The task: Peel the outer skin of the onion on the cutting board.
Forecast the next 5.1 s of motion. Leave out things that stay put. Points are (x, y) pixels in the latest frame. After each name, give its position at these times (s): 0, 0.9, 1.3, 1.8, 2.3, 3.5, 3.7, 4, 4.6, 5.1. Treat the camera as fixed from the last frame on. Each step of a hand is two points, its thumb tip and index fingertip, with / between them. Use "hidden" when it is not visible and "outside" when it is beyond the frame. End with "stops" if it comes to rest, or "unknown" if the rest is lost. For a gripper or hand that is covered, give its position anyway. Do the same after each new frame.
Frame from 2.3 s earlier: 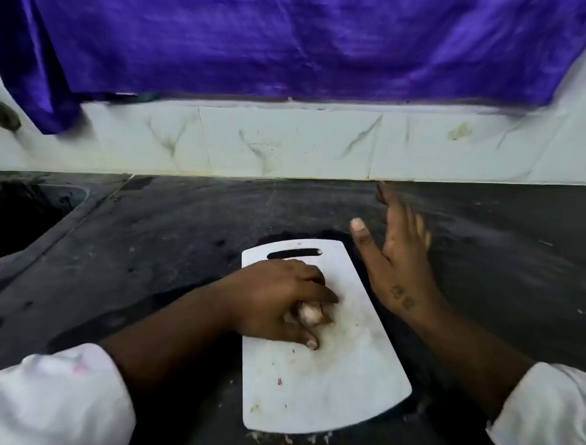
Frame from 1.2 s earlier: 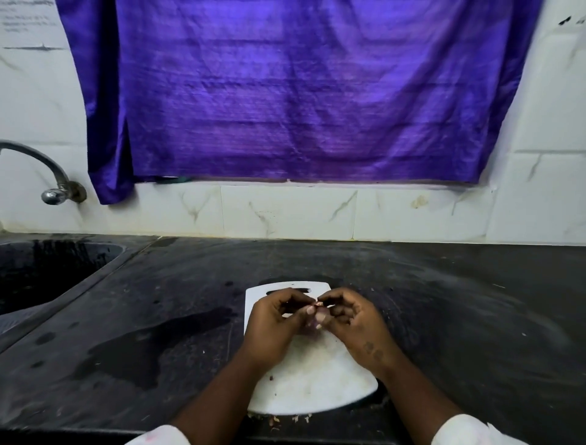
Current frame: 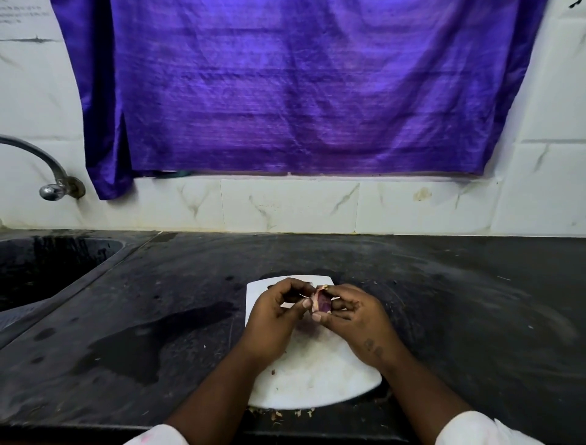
small red onion: (320, 302) (331, 267) (315, 276) (323, 271) (331, 273) (317, 280) stops
left hand: (306, 302)/(312, 294) (303, 302)/(304, 300) (300, 289)/(310, 301) (316, 286)/(316, 282) (312, 295)/(322, 288) (304, 278)/(302, 268) (300, 277)/(300, 275) (297, 276)/(300, 274) (300, 279)/(301, 276) (294, 277)/(297, 277)
right hand: (313, 317)/(316, 290) (326, 276)/(334, 259) (321, 276)/(319, 263) (329, 271)/(326, 259) (343, 270)/(330, 252) (312, 291)/(318, 266) (314, 291)/(316, 271) (316, 283)/(313, 269) (322, 282)/(318, 268) (315, 280)/(316, 266)

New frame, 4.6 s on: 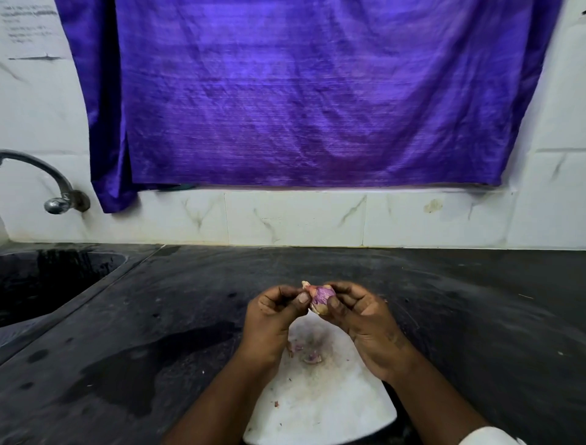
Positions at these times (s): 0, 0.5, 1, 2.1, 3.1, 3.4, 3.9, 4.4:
left hand: (306, 299)/(306, 296) (299, 297)/(302, 296) (303, 312)/(306, 300) (299, 296)/(300, 284) (303, 301)/(309, 297) (312, 302)/(312, 286) (296, 300)/(311, 268) (294, 296)/(304, 281)
right hand: (329, 303)/(324, 287) (321, 302)/(323, 286) (329, 300)/(331, 282) (320, 312)/(325, 293) (324, 310)/(327, 292) (320, 314)/(323, 295) (320, 314)/(321, 294) (325, 309)/(319, 287)

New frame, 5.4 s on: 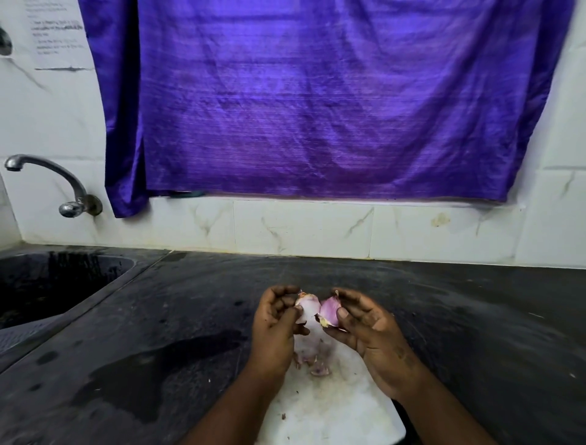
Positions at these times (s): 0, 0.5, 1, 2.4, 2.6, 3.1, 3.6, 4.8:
small red onion: (331, 311) (346, 304) (339, 309) (333, 324) (333, 323) (333, 323) (333, 317) (344, 317)
pale purple piece of onion skin: (308, 307) (310, 319) hidden hidden hidden hidden hidden hidden
left hand: (295, 312)/(298, 293) (290, 317)/(302, 306) (316, 321)/(320, 324) (332, 337)/(326, 276) (333, 335)/(325, 275) (334, 332)/(322, 272) (337, 328)/(310, 265) (326, 323)/(318, 269)
right hand: (339, 313)/(334, 293) (352, 302)/(349, 288) (348, 304)/(340, 292) (337, 313)/(327, 311) (338, 311)/(326, 311) (336, 311)/(325, 314) (342, 302)/(334, 310) (351, 300)/(337, 310)

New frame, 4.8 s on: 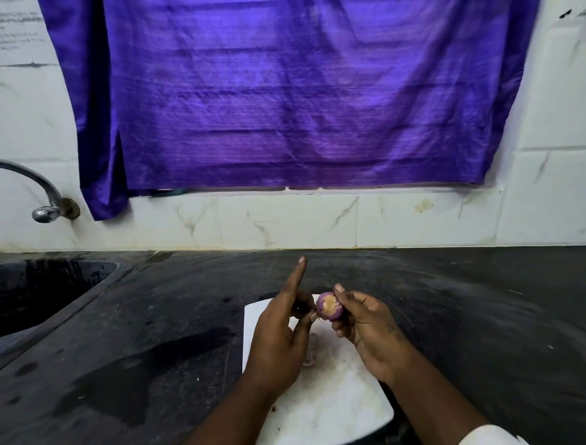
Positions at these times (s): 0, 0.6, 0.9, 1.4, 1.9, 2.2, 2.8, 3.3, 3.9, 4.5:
small red onion: (330, 306) (326, 307) (325, 313) (325, 306) (317, 296) (317, 303) (317, 312) (317, 314) (308, 311) (322, 305)
left hand: (312, 313)/(301, 260) (298, 318)/(308, 280) (313, 316)/(311, 272) (317, 315)/(310, 270) (311, 306)/(295, 266) (307, 301)/(302, 273) (300, 305)/(306, 302) (299, 304)/(303, 306) (290, 302)/(298, 304) (298, 303)/(305, 301)
right hand: (336, 289)/(323, 300) (333, 291)/(323, 302) (327, 295)/(318, 308) (331, 291)/(321, 303) (322, 306)/(316, 288) (314, 318)/(320, 289) (308, 315)/(311, 307) (308, 319)/(310, 312) (303, 318)/(299, 310) (315, 315)/(318, 299)

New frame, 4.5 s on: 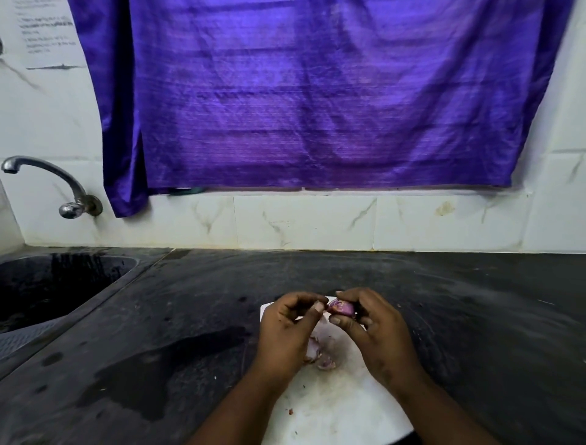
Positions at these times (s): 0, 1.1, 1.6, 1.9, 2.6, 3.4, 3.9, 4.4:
small red onion: (342, 308) (337, 312) (340, 311) (335, 315) (320, 320) (343, 308) (336, 307) (337, 313)
left hand: (316, 305)/(324, 303) (316, 310)/(320, 306) (320, 312)/(325, 305) (316, 309)/(319, 308) (303, 303)/(311, 304) (325, 308)/(330, 298) (319, 306)/(322, 307) (320, 312)/(324, 311)
right hand: (333, 318)/(337, 301) (328, 316)/(330, 306) (331, 317)/(330, 303) (327, 323)/(331, 313) (323, 327)/(318, 315) (334, 317)/(333, 294) (336, 311)/(334, 290) (324, 328)/(326, 294)

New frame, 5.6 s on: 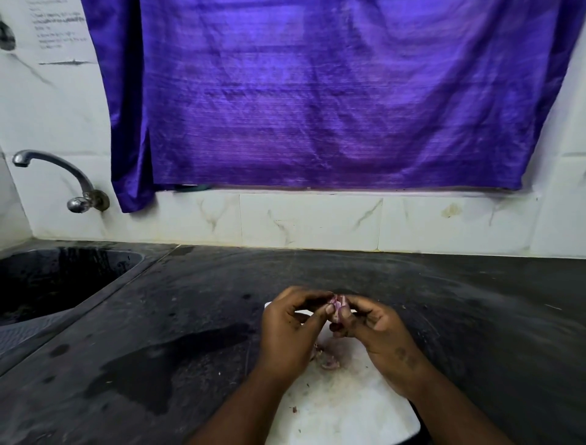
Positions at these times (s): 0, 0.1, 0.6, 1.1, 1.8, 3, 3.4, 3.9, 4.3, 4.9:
left hand: (330, 306)/(331, 295) (331, 307)/(330, 297) (325, 305)/(329, 306) (319, 308)/(323, 307) (328, 305)/(327, 300) (308, 319)/(316, 304) (328, 302)/(329, 300) (330, 309)/(336, 299) (332, 312)/(334, 308) (326, 309)/(336, 300)
right hand: (341, 308)/(328, 298) (335, 315)/(327, 298) (329, 328)/(334, 308) (330, 323)/(334, 310) (332, 320)/(340, 301) (353, 299)/(345, 287) (342, 309)/(339, 295) (339, 315)/(336, 300) stops

